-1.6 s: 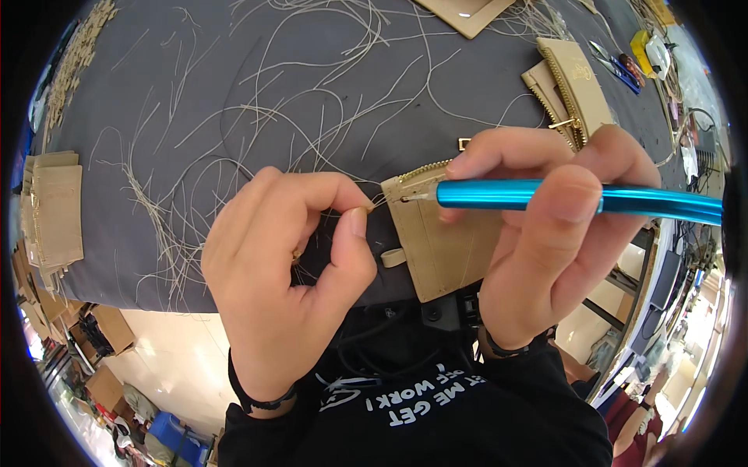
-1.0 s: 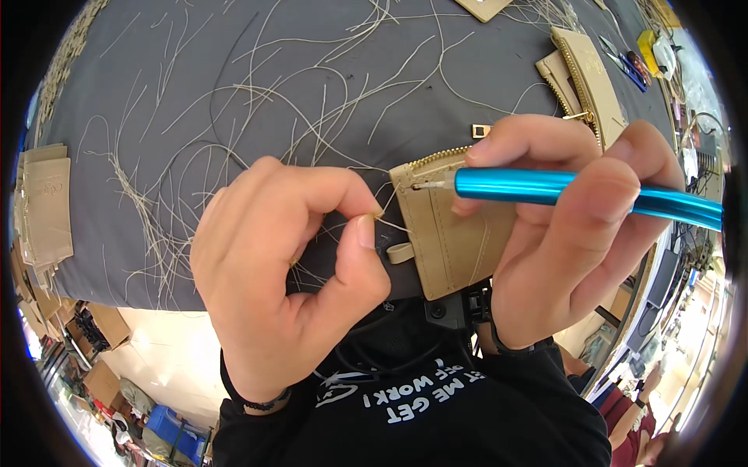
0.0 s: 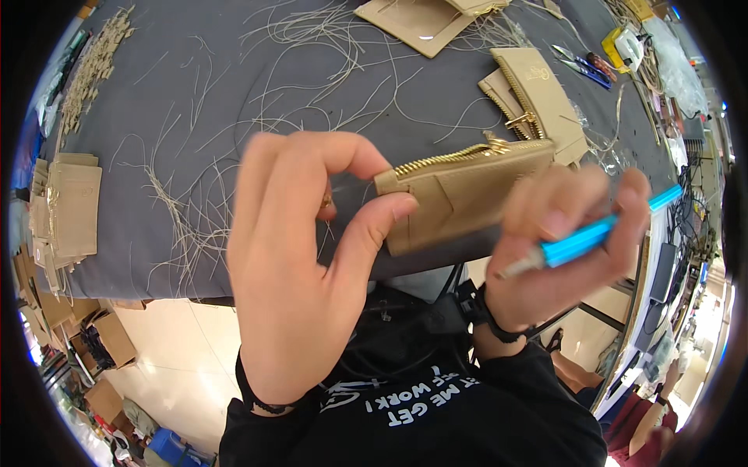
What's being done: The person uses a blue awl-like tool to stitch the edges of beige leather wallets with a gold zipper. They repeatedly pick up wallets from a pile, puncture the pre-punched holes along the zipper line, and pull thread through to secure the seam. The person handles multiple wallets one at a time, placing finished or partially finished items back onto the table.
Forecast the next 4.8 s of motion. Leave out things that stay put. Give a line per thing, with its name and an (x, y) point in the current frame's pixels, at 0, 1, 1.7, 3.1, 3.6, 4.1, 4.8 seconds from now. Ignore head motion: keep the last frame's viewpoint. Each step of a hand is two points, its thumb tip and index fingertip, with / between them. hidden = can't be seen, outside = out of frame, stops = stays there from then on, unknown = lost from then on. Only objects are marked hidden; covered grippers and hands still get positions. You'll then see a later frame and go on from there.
blue pen-shaped awl tool: (590, 237) (525, 161) (514, 162) (552, 195) (652, 285) (655, 300) (647, 281)
beige zippered wallet: (462, 193) (423, 155) (423, 155) (423, 155) (466, 161) (586, 60) (560, 104)
left hand: (398, 205)/(365, 175) (346, 205)/(338, 203) (360, 204)/(339, 199) (265, 207)/(238, 142) (378, 195)/(427, 119) (589, 45)/(547, 86) outside
right hand: (647, 225)/(624, 183) (523, 138)/(516, 129) (508, 139)/(510, 124) (587, 163)/(548, 153) (673, 270)/(665, 252) (673, 289)/(662, 272) (665, 266)/(647, 259)

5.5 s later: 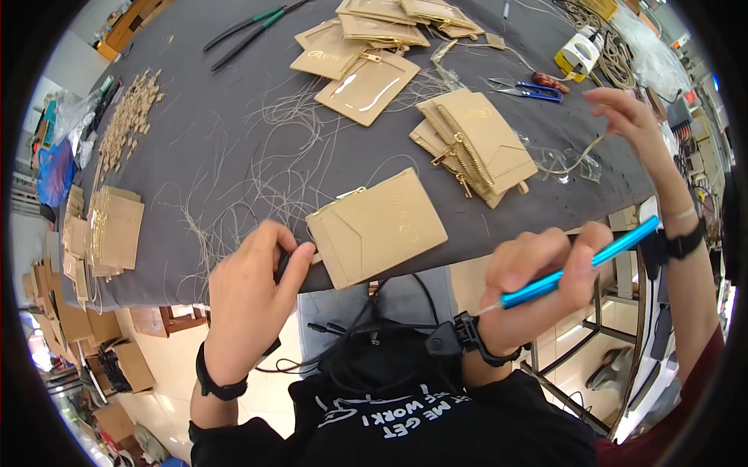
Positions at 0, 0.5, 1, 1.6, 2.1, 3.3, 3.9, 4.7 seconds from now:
blue pen-shaped awl tool: (575, 271) (453, 184) (401, 166) (374, 172) (369, 173) (546, 289) (418, 172) (411, 181)
beige zippered wallet: (378, 226) (367, 209) (367, 209) (367, 209) (367, 209) (383, 199) stops
left hand: (305, 254)/(290, 248) (315, 246)/(305, 212) (302, 239)/(299, 230) (306, 250)/(303, 238) (299, 247)/(300, 239) (340, 261)/(336, 237) (315, 259)/(309, 243) (312, 257)/(307, 246)
right hand: (587, 248)/(571, 241) (404, 178)/(424, 179) (361, 163)/(383, 159) (349, 161)/(378, 161) (349, 160)/(375, 161) (596, 253)/(583, 188) (387, 167)/(402, 164) (371, 178)/(395, 173)

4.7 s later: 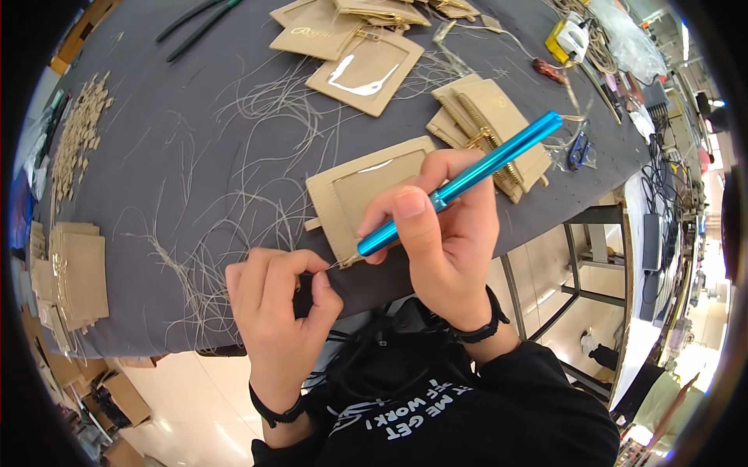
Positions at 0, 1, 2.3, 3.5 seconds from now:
blue pen-shaped awl tool: (450, 191) (442, 188) (519, 220) (604, 259)
beige zippered wallet: (372, 196) (372, 196) (372, 196) (508, 118)
left hand: (317, 279)/(312, 269) (316, 275)/(316, 266) (342, 282)/(308, 194) (504, 104)/(488, 153)
right hand: (406, 191)/(424, 180) (374, 199)/(405, 180) (513, 205)/(504, 200) (614, 242)/(602, 237)

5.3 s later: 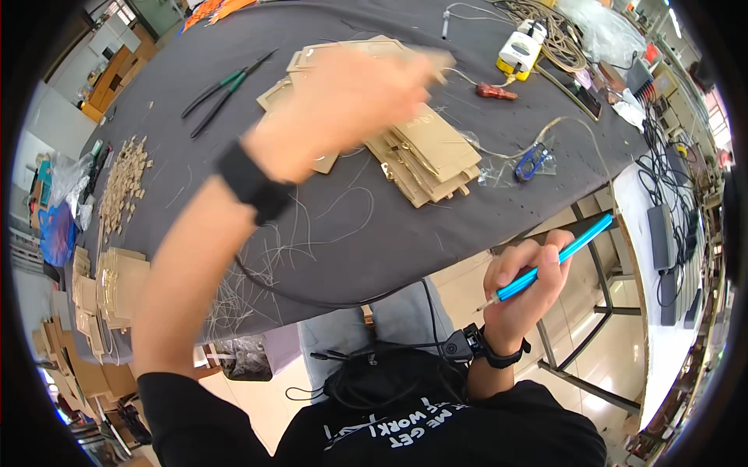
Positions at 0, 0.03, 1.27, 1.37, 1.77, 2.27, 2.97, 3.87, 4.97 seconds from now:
blue pen-shaped awl tool: (549, 264) (548, 264) (554, 269) (552, 272) (546, 277) (545, 281) (497, 266) (361, 237) (344, 232)
beige zippered wallet: (423, 64) (427, 86) (415, 124) stops
beige zippered wallet: (279, 120) (279, 120) (226, 126) (225, 173) (157, 221) (223, 252) (344, 237) (326, 243) (327, 242)
beige zippered wallet: hidden hidden (292, 116) (298, 161) (224, 232) (259, 247) stops
left hand: (401, 88)/(377, 76) (418, 109)/(399, 95) (206, 101)/(203, 134) (206, 120)/(207, 154) (127, 217)/(124, 214) (186, 228)/(173, 220) (303, 273)/(285, 257) (297, 303)/(292, 294) (292, 298)/(288, 288)
right hand: (552, 245)/(543, 248) (553, 245)/(543, 249) (568, 245)/(552, 247) (567, 249)/(551, 251) (561, 251)/(544, 258) (560, 255)/(543, 259) (507, 241)/(493, 243) (358, 221)/(357, 218) (321, 232)/(342, 231)

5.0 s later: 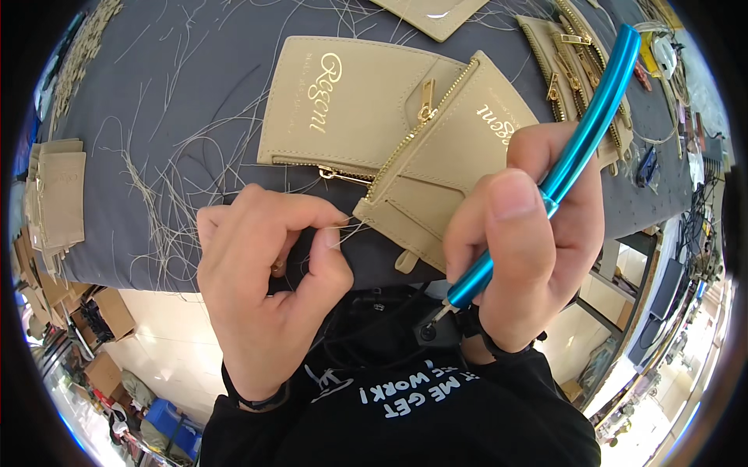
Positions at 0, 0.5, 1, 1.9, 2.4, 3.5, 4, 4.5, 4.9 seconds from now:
blue pen-shaped awl tool: (554, 190) (571, 206) (571, 207) (572, 208) (575, 217) (628, 267) (573, 196) (504, 172) (573, 240)
beige zippered wallet: (450, 163) (462, 174) (465, 173) (466, 171) (502, 178) (549, 222) (506, 175) (439, 173) (453, 161)
left hand: (325, 237)/(327, 223) (354, 243)/(350, 221) (355, 239)/(356, 223) (361, 243)/(354, 226) (391, 258)/(402, 220) (446, 312)/(459, 241) (368, 247)/(367, 242) (325, 242)/(343, 231) (322, 229)/(300, 202)
right hand: (522, 171)/(512, 167) (556, 195)/(532, 182) unknown

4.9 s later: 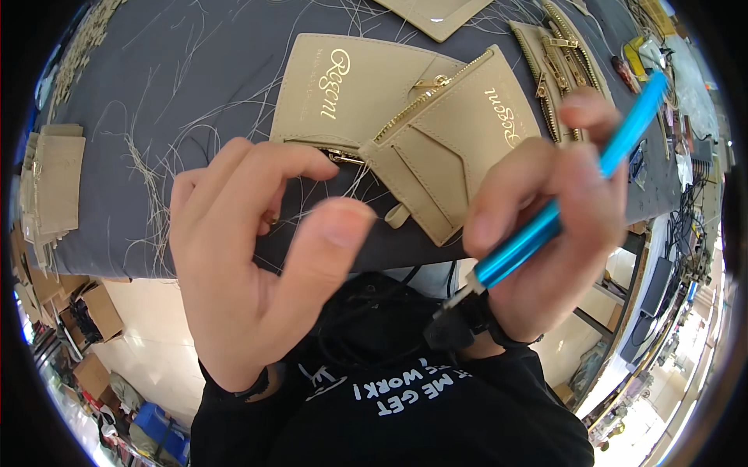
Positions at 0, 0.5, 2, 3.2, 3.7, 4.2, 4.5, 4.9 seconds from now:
blue pen-shaped awl tool: (561, 210) (533, 157) (517, 163) (625, 259) (578, 188) (558, 192) (548, 188) (527, 192)
beige zippered wallet: (450, 142) (450, 142) (450, 142) (474, 122) (458, 157) stops
left hand: (331, 200)/(306, 183) (311, 200)/(325, 193) (332, 226)/(336, 210) (387, 181)/(366, 146) (382, 225)/(372, 199) (391, 208)/(362, 205) (378, 195)/(348, 200) (387, 212)/(346, 217)
right hand: (595, 150)/(538, 97) (606, 126)/(554, 83) (612, 131)/(559, 82) (668, 227)/(660, 211) (631, 180)/(597, 119) (629, 166)/(582, 124) (627, 162)/(579, 112) (619, 159)/(575, 92)

